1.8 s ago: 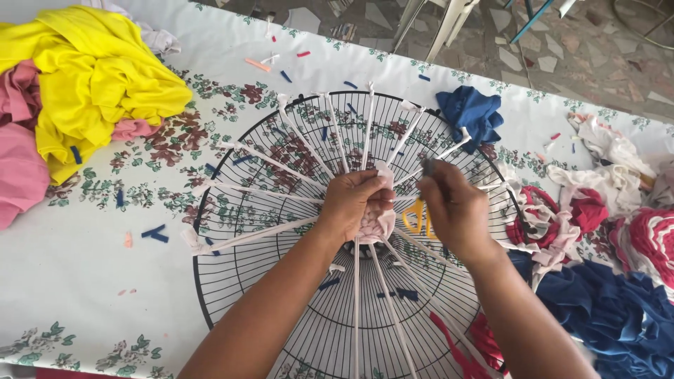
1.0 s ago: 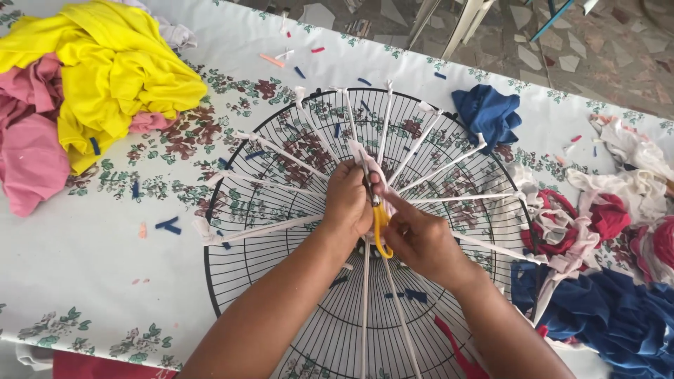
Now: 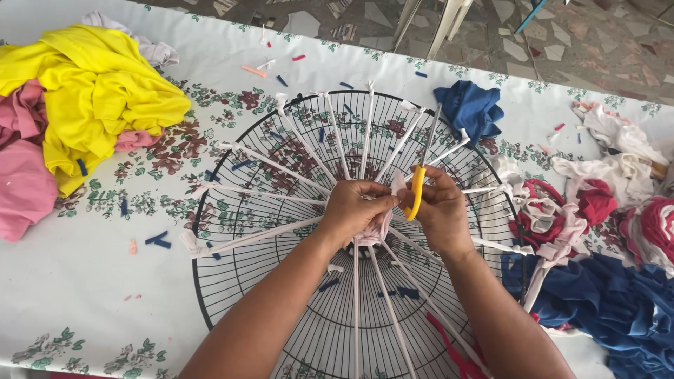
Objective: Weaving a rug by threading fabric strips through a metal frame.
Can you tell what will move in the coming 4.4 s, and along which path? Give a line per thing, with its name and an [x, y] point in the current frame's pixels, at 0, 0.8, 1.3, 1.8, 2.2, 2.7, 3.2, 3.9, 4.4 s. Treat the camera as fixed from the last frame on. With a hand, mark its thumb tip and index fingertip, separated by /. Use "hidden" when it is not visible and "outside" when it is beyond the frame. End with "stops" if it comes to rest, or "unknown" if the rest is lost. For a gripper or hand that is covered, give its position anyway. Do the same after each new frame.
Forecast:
yellow-handled scissors: [422, 168] [431, 177] [435, 173] [444, 166] [443, 164] [418, 179] [414, 184] [411, 195] [398, 219]
pale pink fabric strip: [392, 195] [392, 203] [394, 201] [396, 195] [402, 199] [395, 194] [393, 193] [379, 191] [370, 192]
left hand: [393, 201]/[389, 192] [385, 192]/[390, 186] [394, 202]/[393, 191] [399, 204]/[398, 179] [396, 201]/[400, 195] [395, 199]/[389, 186] [393, 198]/[388, 194] [368, 172]/[367, 174] [355, 164]/[357, 168]
right hand: [401, 193]/[414, 167] [399, 204]/[414, 168] [402, 201]/[418, 170] [410, 190]/[424, 163] [409, 187]/[425, 165] [397, 191]/[411, 171] [397, 193]/[408, 171] [397, 217]/[398, 203] [396, 239]/[401, 249]

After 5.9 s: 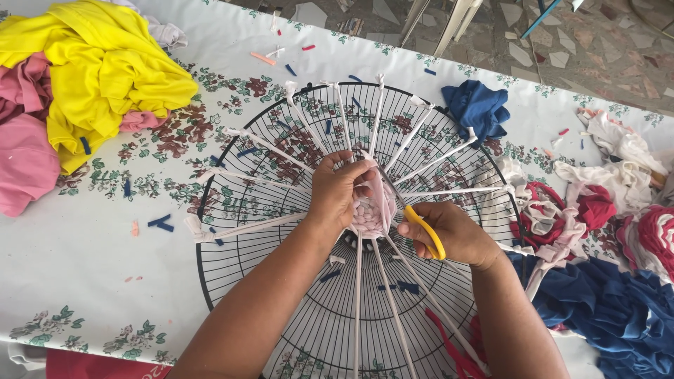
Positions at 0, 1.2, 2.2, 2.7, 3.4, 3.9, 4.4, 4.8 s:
yellow-handled scissors: [409, 213] [399, 212] [456, 201] [477, 222] [478, 213] [489, 209] stops
pale pink fabric strip: [380, 189] [382, 193] [382, 194] [379, 191] [390, 194] [395, 195] [400, 194] [404, 197]
left hand: [368, 163]/[348, 155] [370, 169]/[343, 163] [366, 172]/[368, 167] [367, 168]/[371, 163] [391, 179]/[391, 170] [402, 173]/[400, 164] [408, 178]/[408, 175] [415, 177]/[417, 178]
right hand: [402, 232]/[403, 235] [386, 228]/[389, 231] [458, 228]/[466, 196] [487, 235]/[476, 220] [497, 227]/[491, 201] [405, 185]/[407, 169] [413, 186]/[415, 181] [417, 186]/[416, 187]

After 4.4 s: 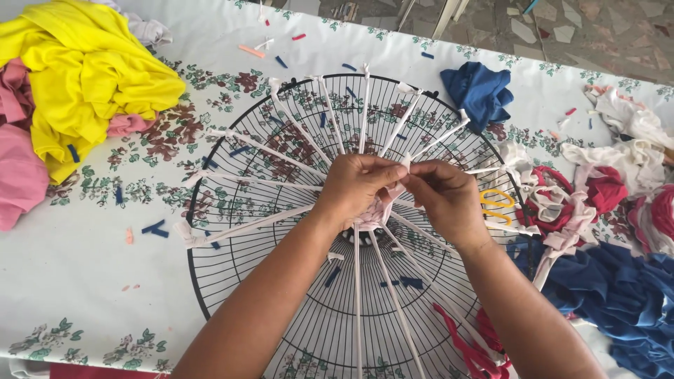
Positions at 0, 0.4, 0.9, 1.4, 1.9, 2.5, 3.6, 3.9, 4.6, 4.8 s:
pale pink fabric strip: [394, 189] [398, 192] [411, 189] [407, 203] [402, 205] [421, 201] [350, 188] [362, 193] [366, 198] [363, 201]
white fabric strip: [548, 202] [548, 202] [548, 202] [552, 201] [546, 196] [482, 152] [396, 145] [393, 154] [397, 161] [397, 165]
left hand: [400, 173]/[401, 169] [408, 171]/[410, 172] [415, 196]/[411, 189] [409, 203]/[405, 198] [403, 207]/[400, 204] [432, 211]/[422, 200] [318, 131]/[314, 134] [354, 160]/[353, 158] [351, 176]/[353, 170] [344, 183]/[348, 180]
right hand: [407, 181]/[409, 175] [411, 180]/[410, 181] [428, 201]/[425, 197] [559, 207]/[561, 201] [527, 202]/[536, 198] [485, 158]/[488, 120] [466, 141]/[450, 130] [438, 167]/[416, 144] [447, 164]/[427, 153] [442, 165]/[430, 151]

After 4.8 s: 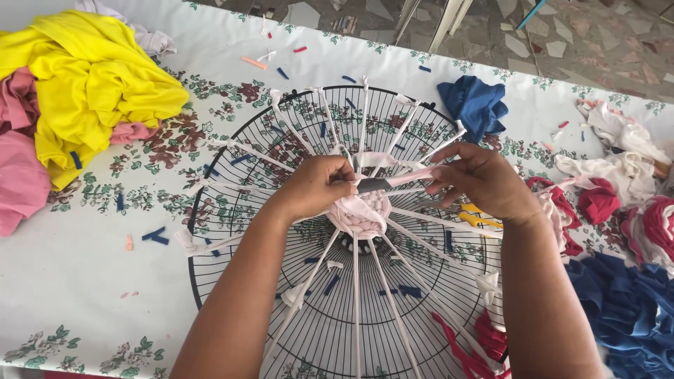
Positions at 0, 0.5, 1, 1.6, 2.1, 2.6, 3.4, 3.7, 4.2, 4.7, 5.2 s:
pale pink fabric strip: [364, 208] [384, 206] [390, 207] [391, 208] [388, 206] [392, 210] [391, 205] [391, 206] [388, 203] [386, 201] [391, 206]
left hand: [346, 190]/[350, 187] [381, 180]/[382, 172] [385, 190]/[389, 186] [392, 190]/[394, 187] [384, 182]/[389, 179] [399, 196]/[397, 189] [390, 186]/[392, 178] [391, 192]/[396, 166] [380, 179]/[383, 168] [380, 170]/[374, 157] [389, 183]/[386, 165]
right hand: [441, 174]/[430, 160] [425, 185]/[415, 176] [411, 189]/[411, 157] [400, 197]/[406, 162] [407, 195]/[410, 170] [400, 206]/[406, 173] [406, 181]/[401, 180] [404, 179]/[404, 180] [400, 198]/[404, 195] [397, 200]/[399, 195] [400, 197]/[403, 185]

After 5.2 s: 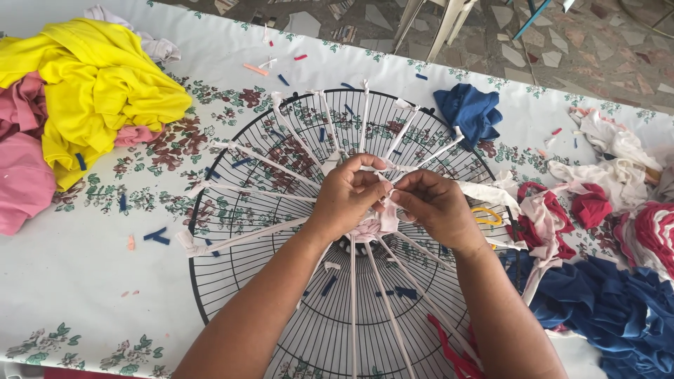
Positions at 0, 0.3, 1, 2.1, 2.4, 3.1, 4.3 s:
pale pink fabric strip: [388, 208] [388, 211] [390, 210] [382, 207] [384, 207] [384, 207] [355, 207]
white fabric strip: [402, 171] [407, 171] [442, 184] [429, 178] [425, 175] [422, 174] [402, 172]
left hand: [386, 186]/[383, 168] [388, 193]/[390, 165] [380, 185]/[391, 178] [372, 165]/[375, 165] [378, 190]/[374, 185] [377, 192]/[382, 186] [345, 170]/[348, 170]
right hand: [396, 199]/[400, 189] [396, 202]/[399, 194] [401, 192]/[398, 186] [390, 195]/[389, 192] [393, 192]/[391, 189] [388, 190]/[388, 190] [447, 171]/[442, 177]

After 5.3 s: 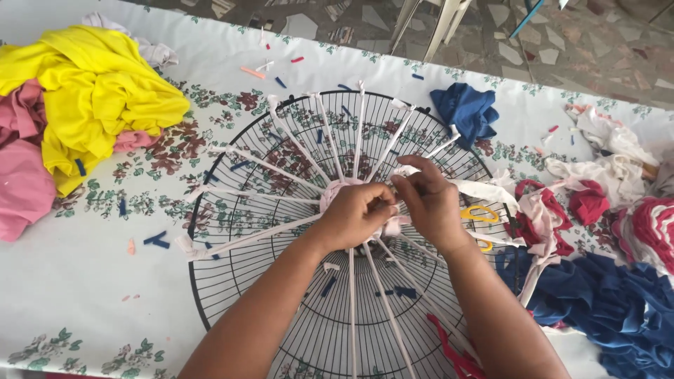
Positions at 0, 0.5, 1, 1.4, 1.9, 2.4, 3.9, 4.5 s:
pale pink fabric strip: [391, 223] [366, 217] [349, 204] [385, 216] [390, 218] [347, 207] [360, 206] [371, 209]
white fabric strip: [458, 187] [429, 174] [399, 158] [473, 205] [470, 208] [393, 164] [422, 153] [397, 184]
left hand: [391, 213]/[393, 210] [357, 181]/[360, 181] [310, 154]/[313, 152] [380, 206]/[385, 207] [387, 206]/[388, 205] [317, 156]/[321, 156] [349, 177]/[354, 173] [369, 179]/[370, 177]
right hand: [393, 180]/[397, 160] [450, 157]/[439, 147] [483, 148]/[482, 139] [401, 182]/[395, 165] [403, 178]/[401, 162] [472, 155]/[467, 149] [506, 174]/[509, 134] [421, 172]/[416, 163]

